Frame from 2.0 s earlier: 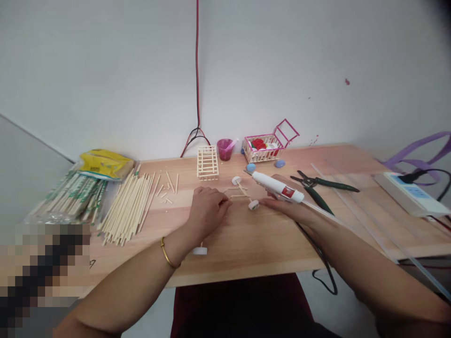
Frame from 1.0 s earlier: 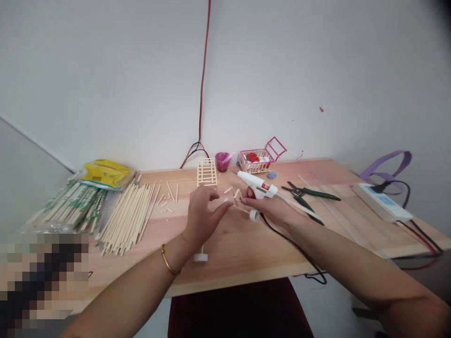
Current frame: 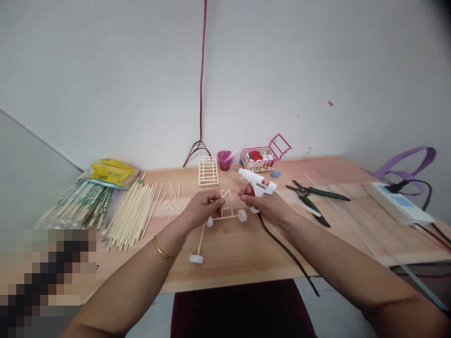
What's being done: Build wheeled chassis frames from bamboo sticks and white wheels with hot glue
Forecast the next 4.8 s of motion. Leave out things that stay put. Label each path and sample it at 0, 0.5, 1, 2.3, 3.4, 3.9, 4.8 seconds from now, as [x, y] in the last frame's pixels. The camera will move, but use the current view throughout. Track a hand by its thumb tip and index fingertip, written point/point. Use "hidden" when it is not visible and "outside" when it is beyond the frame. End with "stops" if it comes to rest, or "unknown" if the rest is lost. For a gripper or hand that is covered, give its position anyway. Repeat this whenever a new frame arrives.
white hot glue gun: [256, 183] [251, 186] [255, 185] [255, 190] [258, 190] [260, 188] [263, 191]
bamboo chassis frame with two white wheels: [226, 210] [234, 215] [235, 208] [238, 206] [241, 204] [237, 199] [218, 185]
left hand: [227, 201]/[220, 210] [233, 205]/[230, 212] [231, 200]/[227, 198] [230, 204]/[230, 192] [229, 203]/[230, 203] [239, 210]/[241, 211] [223, 199]/[226, 197]
right hand: [241, 198]/[250, 196] [238, 204]/[247, 200] [237, 201]/[245, 200] [237, 204]/[242, 202] [240, 200]/[246, 198] [239, 200]/[248, 200] [252, 206]/[260, 210]

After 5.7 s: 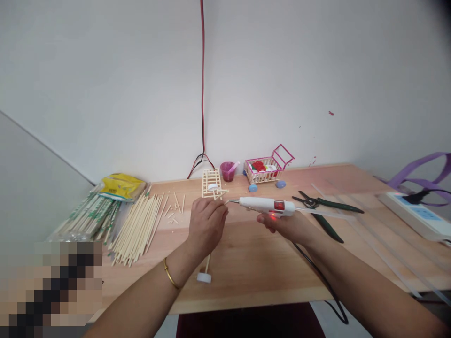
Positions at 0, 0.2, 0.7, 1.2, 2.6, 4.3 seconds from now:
white hot glue gun: [266, 205] [267, 205] [267, 204] hidden [270, 202] [251, 213]
bamboo chassis frame with two white wheels: [219, 198] [219, 198] [219, 198] [219, 199] [221, 199] [226, 211]
left hand: [226, 212]/[229, 209] [225, 211]/[228, 209] [225, 211]/[228, 209] [225, 212]/[228, 209] [227, 213]/[231, 212] [231, 218]/[235, 217]

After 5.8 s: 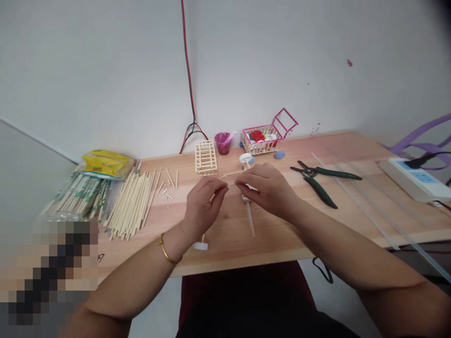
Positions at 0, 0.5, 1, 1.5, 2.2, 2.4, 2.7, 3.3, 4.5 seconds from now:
bamboo chassis frame with two white wheels: [237, 177] [237, 178] [236, 178] [235, 179] [233, 177] [231, 181] [229, 186] [226, 199] [229, 200]
left hand: [225, 189]/[229, 188] [225, 190]/[230, 188] [226, 190]/[230, 188] [227, 190]/[230, 187] [216, 184]/[215, 190] [212, 177]/[207, 186] [219, 182]/[221, 184] [225, 187]/[224, 193] [222, 182]/[223, 186]
right hand: [240, 184]/[237, 185] [239, 185]/[237, 187] [239, 186]/[237, 189] [238, 186]/[236, 189] [242, 183]/[238, 184] [240, 186]/[237, 187] [238, 188]/[234, 189] [236, 188]/[235, 186] [230, 193]/[230, 193]

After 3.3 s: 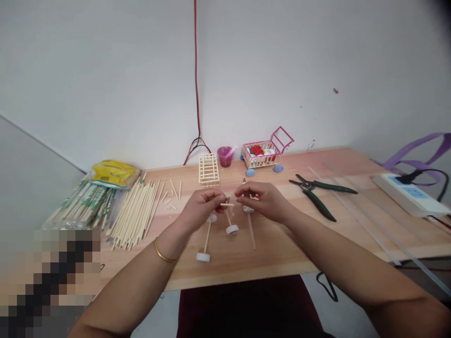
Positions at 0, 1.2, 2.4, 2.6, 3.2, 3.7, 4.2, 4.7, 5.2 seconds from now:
white hot glue gun: [249, 206] [249, 206] [263, 172] [262, 182] [259, 184] stops
left hand: [228, 197]/[227, 204] [225, 193]/[226, 196] [216, 185]/[214, 189] [216, 185]/[215, 190] stops
right hand: [238, 199]/[237, 197] [232, 204]/[233, 203] [263, 186]/[257, 190] [264, 189]/[259, 202] [261, 189]/[267, 205] [261, 190]/[267, 205] stops

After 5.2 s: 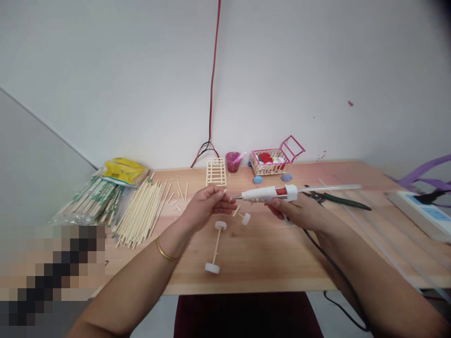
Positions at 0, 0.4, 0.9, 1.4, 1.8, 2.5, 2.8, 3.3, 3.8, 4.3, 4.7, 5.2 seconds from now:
white hot glue gun: [271, 193] [270, 189] [255, 208] [261, 208] stops
bamboo chassis frame with two white wheels: [237, 211] [238, 209] [235, 213] [244, 223] [247, 226] [256, 220] [257, 219] [256, 220] [256, 221] [257, 222] [256, 217] [252, 214]
left hand: [227, 193]/[225, 197] [226, 191]/[223, 196] [225, 194]/[223, 197] [239, 205]/[237, 208] [240, 205]/[239, 208] [238, 208]/[236, 206] [238, 208]/[237, 208] [238, 209]/[238, 210] [240, 209]/[239, 211] [239, 210]/[239, 213] [238, 206]/[239, 200] [241, 216]/[239, 198]
right hand: [268, 199]/[277, 215] [261, 200]/[269, 201] [264, 219]/[261, 208] [246, 215]/[245, 212] [242, 221]/[238, 219] [251, 208]/[249, 211] [251, 209]/[249, 211] [251, 209]/[249, 211] [250, 210]/[247, 212] [250, 210]/[246, 213] [251, 206]/[249, 209] [249, 201]/[246, 203]

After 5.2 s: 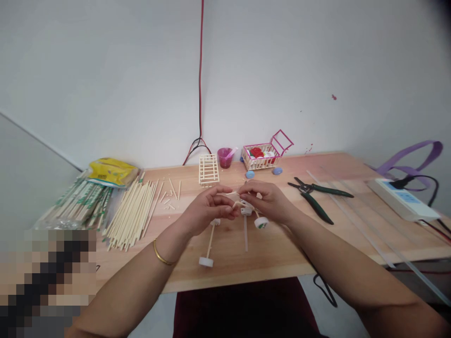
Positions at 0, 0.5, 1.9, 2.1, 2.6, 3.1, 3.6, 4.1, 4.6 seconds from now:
bamboo chassis frame with two white wheels: [245, 207] [241, 211] [227, 215] [228, 215] [227, 218] [227, 217] [227, 217] [220, 215] [223, 211]
left hand: [234, 210]/[232, 193] [234, 211]/[229, 197] [211, 204]/[213, 197] [212, 206]/[217, 200] [212, 210]/[216, 211] [208, 217]/[216, 203] [201, 220]/[202, 217] [205, 220]/[208, 221] [212, 214]/[215, 213]
right hand: [241, 196]/[238, 197] [238, 201]/[235, 203] [225, 205]/[223, 207] [224, 206]/[222, 208] [223, 209]/[219, 210] [242, 206]/[240, 204] [246, 208]/[244, 207] [222, 221]/[224, 221] [223, 216]/[224, 216]

